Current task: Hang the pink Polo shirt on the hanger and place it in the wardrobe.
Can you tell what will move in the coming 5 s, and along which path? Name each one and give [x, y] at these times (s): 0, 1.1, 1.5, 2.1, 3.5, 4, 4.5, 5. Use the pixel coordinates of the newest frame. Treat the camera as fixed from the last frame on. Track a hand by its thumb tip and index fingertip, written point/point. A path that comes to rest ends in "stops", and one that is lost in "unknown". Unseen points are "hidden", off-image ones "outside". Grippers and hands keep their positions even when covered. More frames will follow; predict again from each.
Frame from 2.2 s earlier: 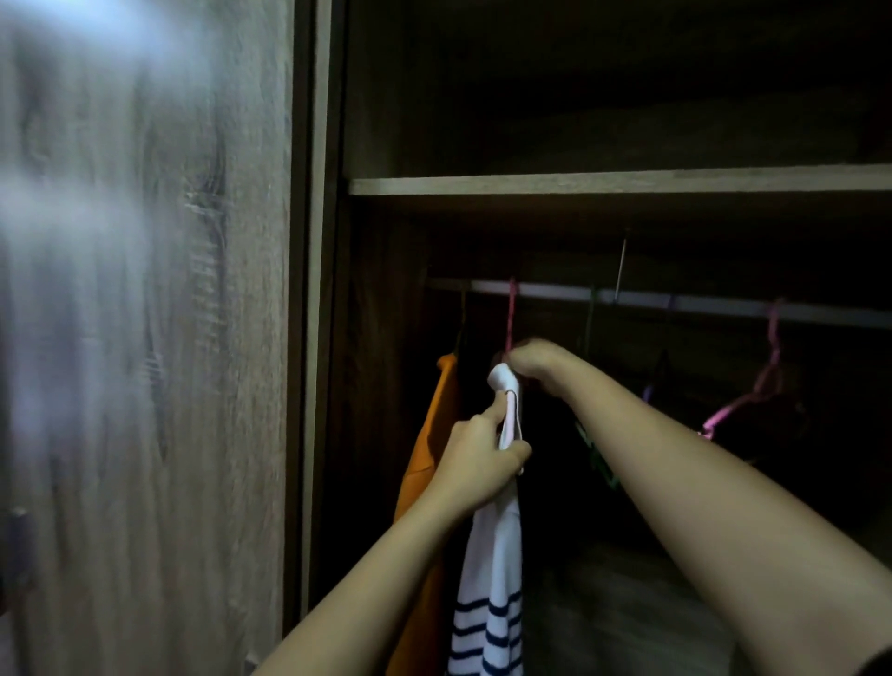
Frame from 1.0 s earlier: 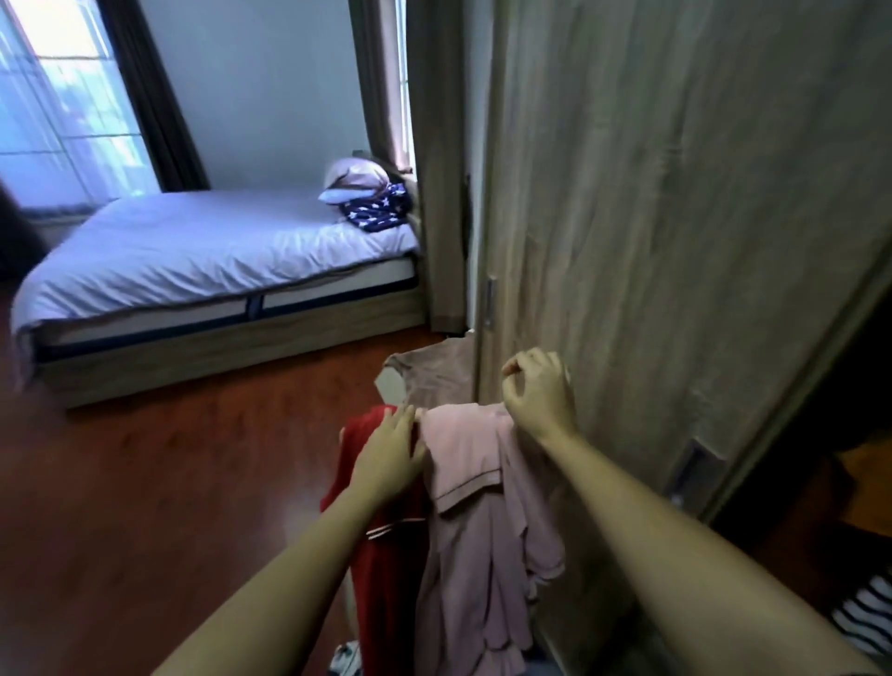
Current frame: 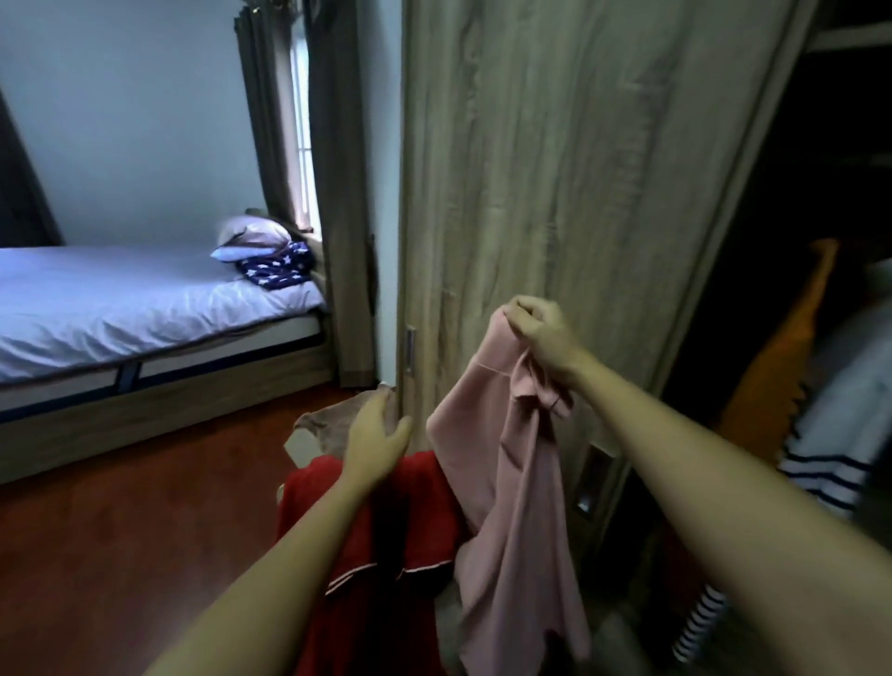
pink polo shirt: [513, 502] [705, 609] [660, 544] [755, 625] [717, 620] [712, 642] outside outside
left hand: [411, 416]/[385, 392] [708, 352]/[687, 340] [637, 298]/[619, 294] [619, 377]/[645, 379] [578, 384]/[580, 363] [616, 387]/[627, 380] [720, 407]/[713, 398] outside
right hand: [502, 308]/[513, 327] [794, 399]/[773, 439] [665, 464]/[686, 447] [692, 449]/[708, 415] [886, 442]/[869, 414] outside outside outside

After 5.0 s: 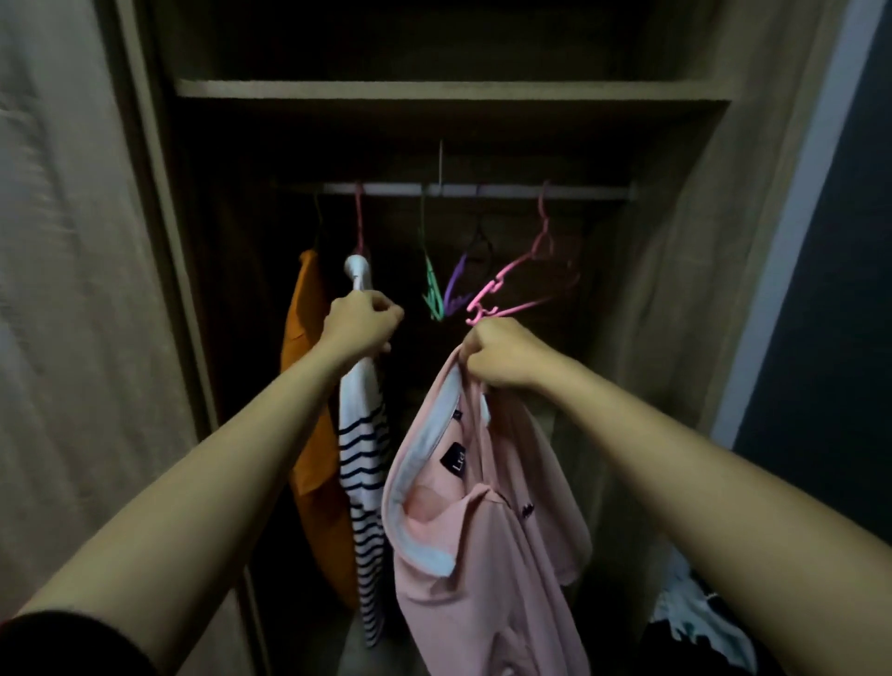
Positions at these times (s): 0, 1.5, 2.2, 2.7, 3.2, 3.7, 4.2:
pink polo shirt: [481, 530] [428, 589] [367, 655] outside [395, 662] outside outside
green hanger: [432, 283] [273, 385] [271, 527] [213, 485] [332, 478] [335, 498] [295, 482]
left hand: [397, 305]/[399, 316] [220, 403]/[223, 417] [216, 559]/[209, 582] [213, 549]/[195, 517] [216, 629]/[238, 585] [193, 529]/[216, 501] [198, 521]/[213, 468]
right hand: [479, 367]/[473, 378] [459, 416]/[455, 418] [334, 466]/[324, 435] [232, 438]/[301, 418] [366, 422]/[372, 431] [364, 454]/[369, 422] [333, 431]/[333, 418]

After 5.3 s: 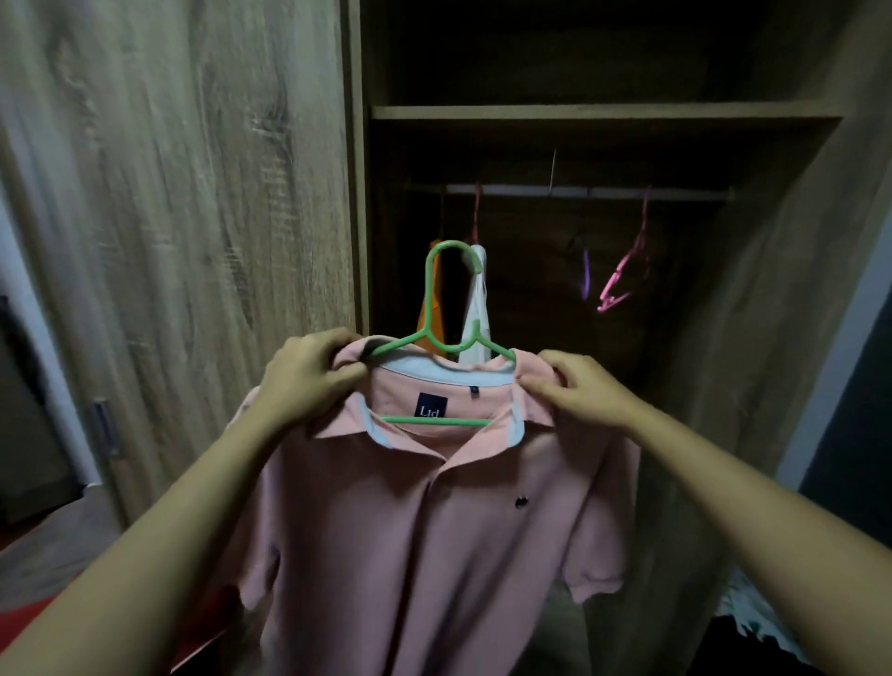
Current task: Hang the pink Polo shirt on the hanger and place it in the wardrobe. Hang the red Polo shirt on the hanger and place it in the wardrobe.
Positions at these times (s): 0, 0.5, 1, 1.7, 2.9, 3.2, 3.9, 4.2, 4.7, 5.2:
pink polo shirt: [432, 523] [440, 517] [409, 520] [445, 533] [541, 430] [526, 392] [506, 394] [510, 412] stops
green hanger: [443, 362] [427, 360] [390, 350] [435, 373] [558, 214] [537, 197] [533, 196] [529, 220] stops
red polo shirt with deer logo: [195, 627] [195, 627] [195, 627] [195, 627] [195, 627] [195, 627] [195, 627] [195, 627] [195, 627] outside
left hand: [374, 372]/[370, 364] [343, 371]/[301, 383] [298, 364]/[260, 381] [344, 419]/[311, 409] [567, 313]/[565, 310] [551, 278]/[543, 290] [552, 278]/[517, 258] [465, 301]/[439, 278] [145, 534]/[103, 519] [76, 639]/[11, 613]
right hand: [522, 379]/[539, 388] [519, 366]/[525, 370] [549, 377]/[551, 395] [519, 376]/[543, 385] [545, 224]/[540, 232] [523, 223]/[521, 234] [521, 218]/[519, 221] [454, 226]/[440, 225] [222, 425]/[214, 424] [169, 548]/[214, 543]

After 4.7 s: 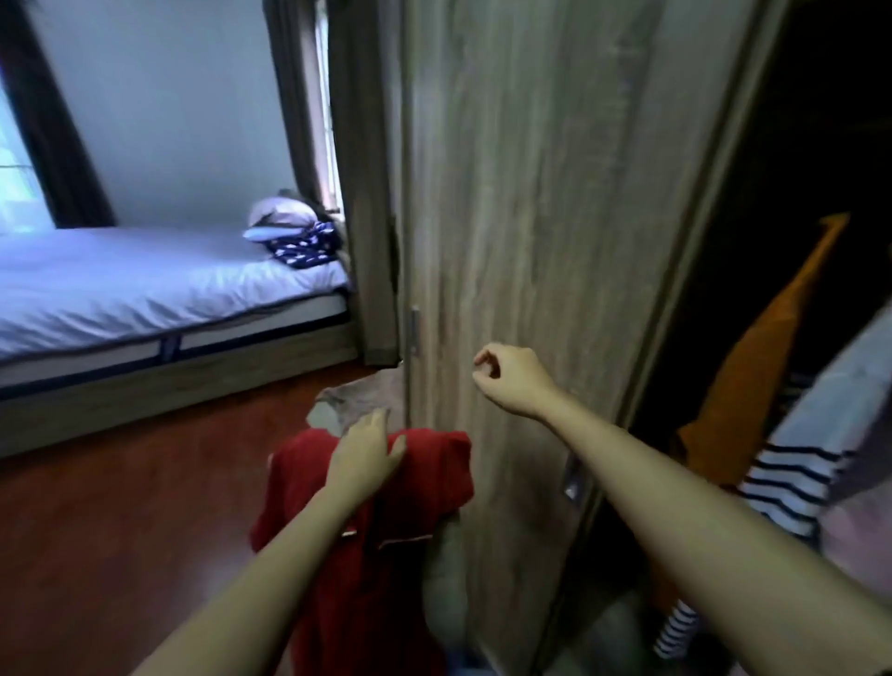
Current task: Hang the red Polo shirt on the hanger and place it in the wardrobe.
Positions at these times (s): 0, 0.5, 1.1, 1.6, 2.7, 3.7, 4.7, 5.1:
red polo shirt with deer logo: [369, 544] [356, 536] [343, 511] [334, 469] outside outside outside outside
left hand: [402, 435]/[384, 407] [351, 478]/[331, 437] [322, 410]/[320, 382] [413, 348]/[414, 318] [604, 395]/[639, 363] [698, 419]/[699, 420] [530, 416]/[550, 404] [559, 461]/[583, 481]
right hand: [479, 373]/[474, 368] [417, 448]/[447, 461] [421, 350]/[407, 355] [528, 88]/[507, 94] [701, 469]/[681, 436] outside [807, 570]/[764, 532] outside

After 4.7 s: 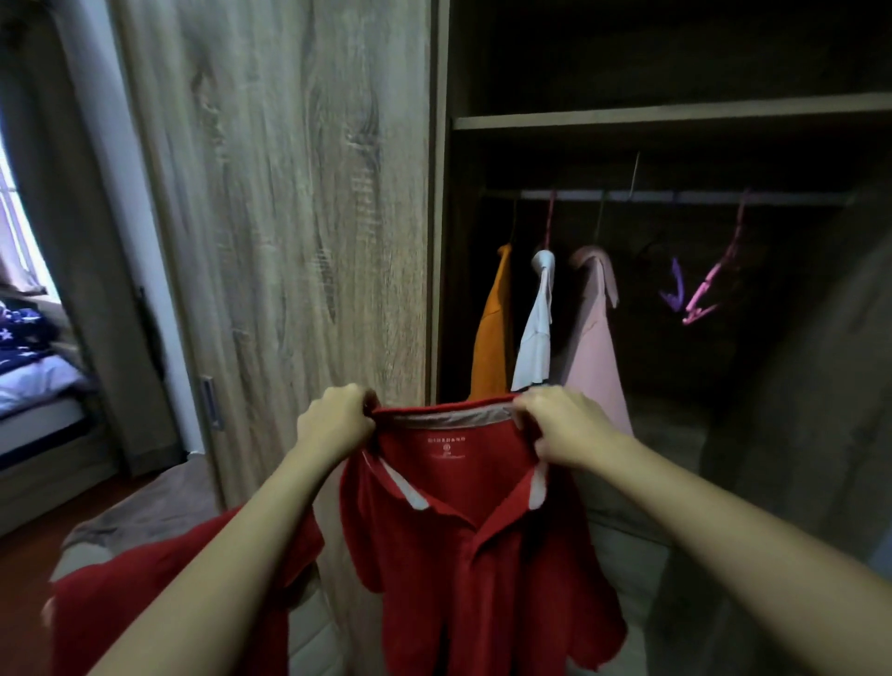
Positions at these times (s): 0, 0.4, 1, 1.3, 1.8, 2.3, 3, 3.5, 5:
red polo shirt with deer logo: [481, 551] [484, 553] [573, 568] [627, 553] [736, 502] [737, 457] [676, 506] [649, 526] [632, 591]
purple hanger: [676, 284] [676, 284] [676, 284] [676, 284] [676, 284] [660, 244] [593, 277] [550, 411] [597, 424]
left hand: [361, 420]/[373, 407] [392, 441]/[411, 442] [487, 424]/[512, 406] [580, 376]/[578, 360] [674, 249]/[662, 268] [673, 251]/[658, 256] [553, 320]/[546, 333] [474, 425]/[455, 447] [447, 511]/[471, 472]
right hand: [537, 439]/[515, 430] [600, 413]/[570, 414] [689, 441]/[654, 426] [699, 398]/[662, 387] [758, 378]/[717, 364] [765, 361]/[726, 345] [705, 392]/[682, 389] [704, 398]/[687, 383] [636, 415]/[643, 390]

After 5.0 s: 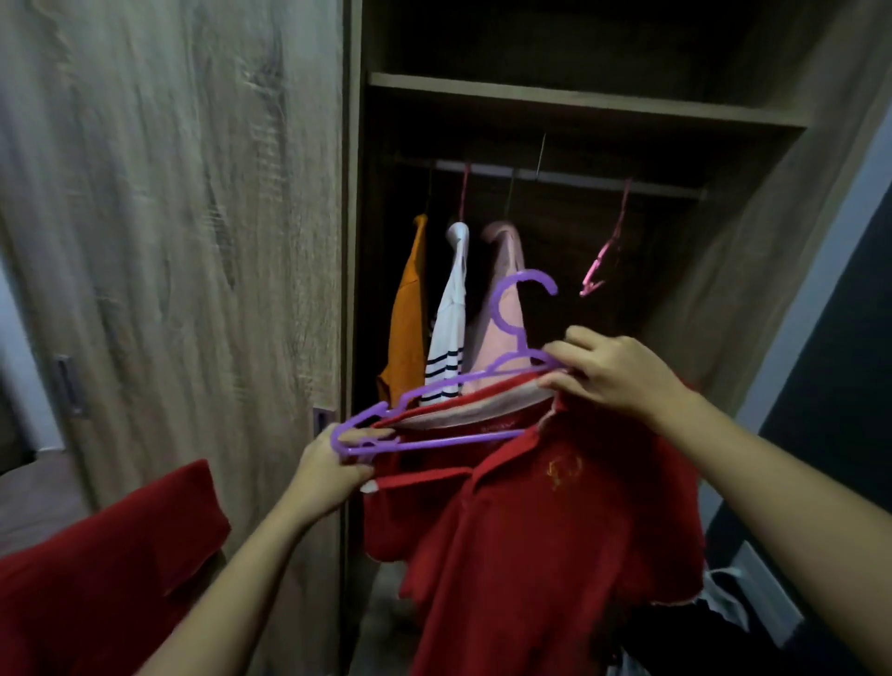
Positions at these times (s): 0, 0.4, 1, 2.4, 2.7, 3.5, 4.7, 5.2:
red polo shirt with deer logo: [537, 523] [468, 505] [465, 515] [478, 507] [456, 502] [414, 487] [549, 357] [552, 339]
purple hanger: [509, 383] [492, 382] [481, 354] [501, 351] [488, 347] [444, 323] [572, 208] [565, 195]
bright pink hanger: [604, 258] [604, 258] [604, 258] [604, 258] [604, 258] [604, 258] [620, 256] [640, 254]
left hand: [370, 475]/[392, 437] [309, 418]/[338, 407] [410, 373]/[390, 331] [379, 364]/[390, 315] [423, 368]/[427, 360] [389, 347]/[379, 342] [577, 239]/[557, 245] [573, 236]/[560, 240]
right hand: [543, 373]/[547, 351] [534, 377]/[528, 362] [512, 342]/[510, 344] [577, 349]/[572, 351] [559, 343]/[557, 343] [585, 408]/[597, 382] [606, 258]/[617, 253] [627, 256]/[626, 253]

